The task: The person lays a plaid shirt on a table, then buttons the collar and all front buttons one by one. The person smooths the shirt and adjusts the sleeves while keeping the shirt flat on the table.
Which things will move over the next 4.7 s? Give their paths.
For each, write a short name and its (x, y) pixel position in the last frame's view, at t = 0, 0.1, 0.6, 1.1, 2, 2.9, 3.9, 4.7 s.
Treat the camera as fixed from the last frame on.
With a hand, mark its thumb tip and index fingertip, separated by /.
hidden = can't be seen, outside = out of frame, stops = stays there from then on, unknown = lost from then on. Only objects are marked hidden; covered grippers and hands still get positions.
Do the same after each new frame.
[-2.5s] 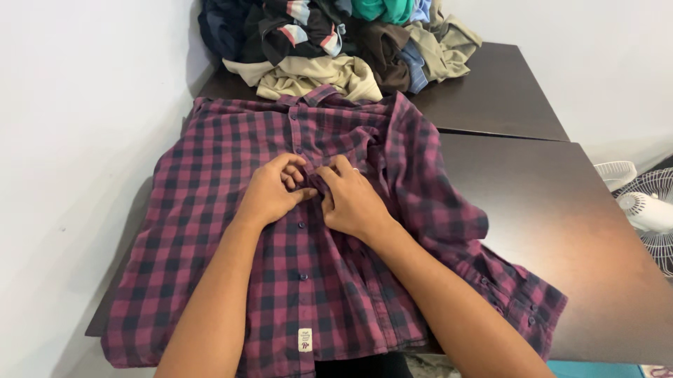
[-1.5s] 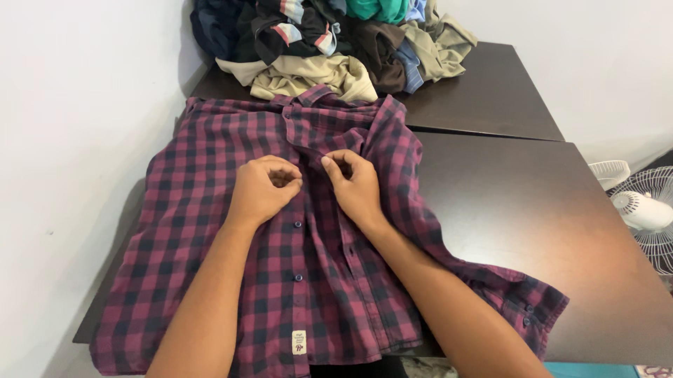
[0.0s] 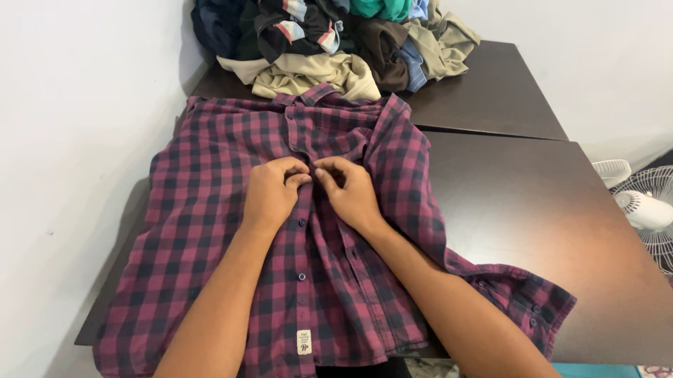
left hand: (309, 174)/(305, 168) (308, 172)/(305, 167) (308, 176)/(305, 172) (307, 180)/(303, 173) (306, 182)/(301, 175) (300, 182)/(288, 180) (302, 179)/(293, 167) (305, 181)/(283, 161)
right hand: (318, 173)/(316, 166) (315, 178)/(315, 168) (314, 178)/(315, 169) (320, 176)/(312, 169) (314, 181)/(310, 174) (313, 185)/(308, 174) (309, 186)/(308, 172) (314, 178)/(312, 176)

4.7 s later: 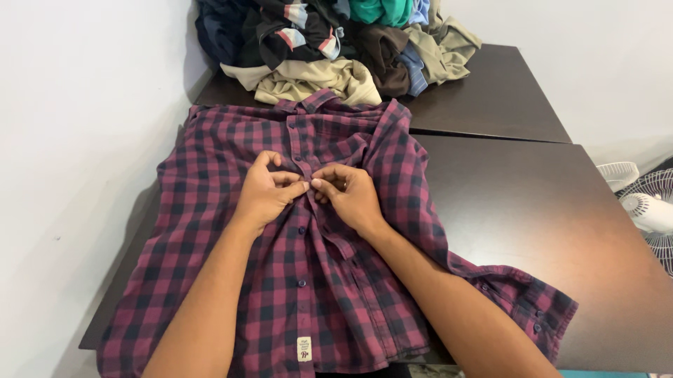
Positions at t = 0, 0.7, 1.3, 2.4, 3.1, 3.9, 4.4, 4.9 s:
purple and navy plaid shirt: (306, 230) (307, 226) (311, 211) (298, 228) (304, 241) (304, 261) (306, 247) (308, 246)
left hand: (305, 184)/(284, 164) (302, 186)/(305, 160) (305, 169)/(306, 141) (400, 337)/(391, 284) (352, 280)/(346, 266) (307, 312)/(290, 289) (295, 258)/(286, 231) (292, 194)/(282, 171)
right hand: (315, 181)/(312, 179) (355, 157)/(356, 142) (393, 147)/(400, 132) (388, 185)/(392, 175) (424, 214)/(407, 206) (435, 264)/(441, 251) (465, 280)/(485, 262) (350, 218)/(354, 186)

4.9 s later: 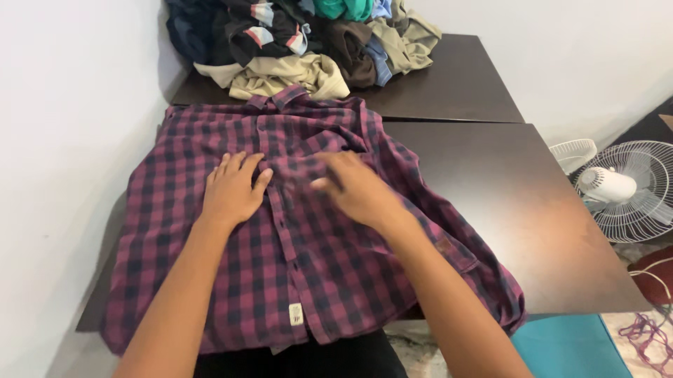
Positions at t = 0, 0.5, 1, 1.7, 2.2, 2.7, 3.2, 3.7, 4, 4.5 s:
purple and navy plaid shirt: (286, 218) (283, 190) (286, 187) stops
left hand: (269, 174)/(259, 154) (260, 139)/(248, 125) (272, 158)/(266, 150) (282, 174)/(278, 164) (278, 169)/(277, 162) (280, 171)/(279, 161) (279, 164)/(279, 156) (282, 163)/(278, 158) (282, 163)/(278, 158) (278, 158)/(276, 155)
right hand: (320, 188)/(322, 160) (292, 159)/(298, 134) (302, 152)/(308, 130) (285, 186)/(289, 150) (295, 160)/(286, 147) (291, 165)/(289, 151) (291, 164)/(289, 153) (289, 166)/(288, 154) (291, 163)/(286, 154) (285, 169)/(284, 155)

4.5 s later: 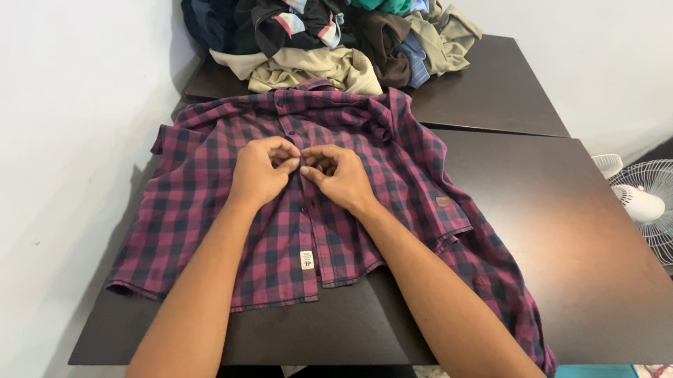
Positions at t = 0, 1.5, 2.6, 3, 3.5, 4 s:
purple and navy plaid shirt: (306, 192) (306, 192) (293, 179) stops
left hand: (298, 158)/(297, 154) (297, 162)/(281, 151) (278, 148)/(274, 141) (273, 182)/(271, 170) (272, 199)/(272, 185) (278, 191)/(275, 183)
right hand: (304, 171)/(303, 155) (303, 161)/(305, 156) (284, 226)/(292, 173) (278, 212)/(293, 171) (273, 213)/(280, 185) (292, 195)/(294, 183)

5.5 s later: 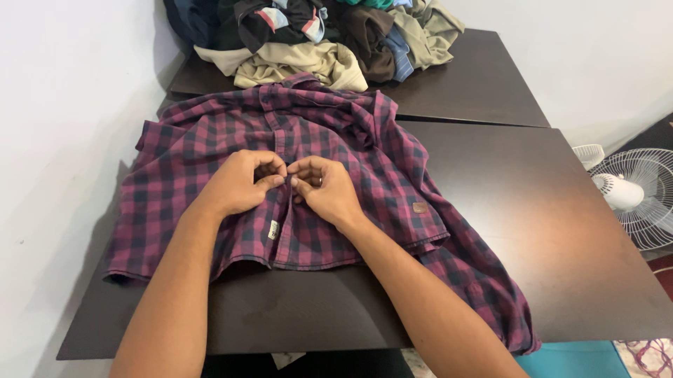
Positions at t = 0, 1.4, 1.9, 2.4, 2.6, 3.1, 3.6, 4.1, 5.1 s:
purple and navy plaid shirt: (288, 175) (291, 177) (291, 176) (293, 177) (292, 178) (292, 179) (291, 182) (311, 219) (308, 234)
left hand: (282, 181)/(280, 180) (290, 175)/(287, 174) (288, 171)/(288, 170) (287, 175)/(288, 173) (288, 175)/(288, 174) (286, 173)/(285, 170) (276, 172)/(263, 167) (305, 232)/(283, 234) (353, 162)/(341, 151)
right hand: (291, 181)/(288, 172) (296, 180)/(294, 160) (296, 179)/(298, 169) (299, 177)/(296, 168) (296, 174)/(295, 171) (304, 172)/(301, 167) (318, 164)/(330, 162) (381, 162)/(388, 165) (452, 107)/(470, 104)

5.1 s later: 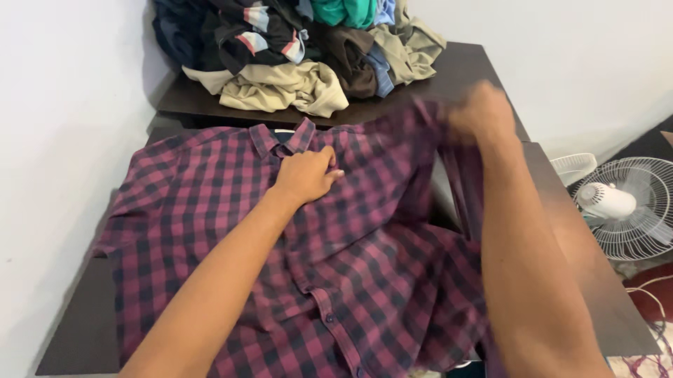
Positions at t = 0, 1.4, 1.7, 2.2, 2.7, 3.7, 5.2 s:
purple and navy plaid shirt: (294, 247) (232, 55) (340, 170) (355, 232) (355, 235) (353, 243) (353, 234)
left hand: (338, 172)/(327, 161) (167, 28)/(154, 3) (161, 237)/(168, 226) (261, 210)/(256, 172) (248, 212)/(247, 201) (278, 132)/(247, 113) (315, 145)/(288, 115)

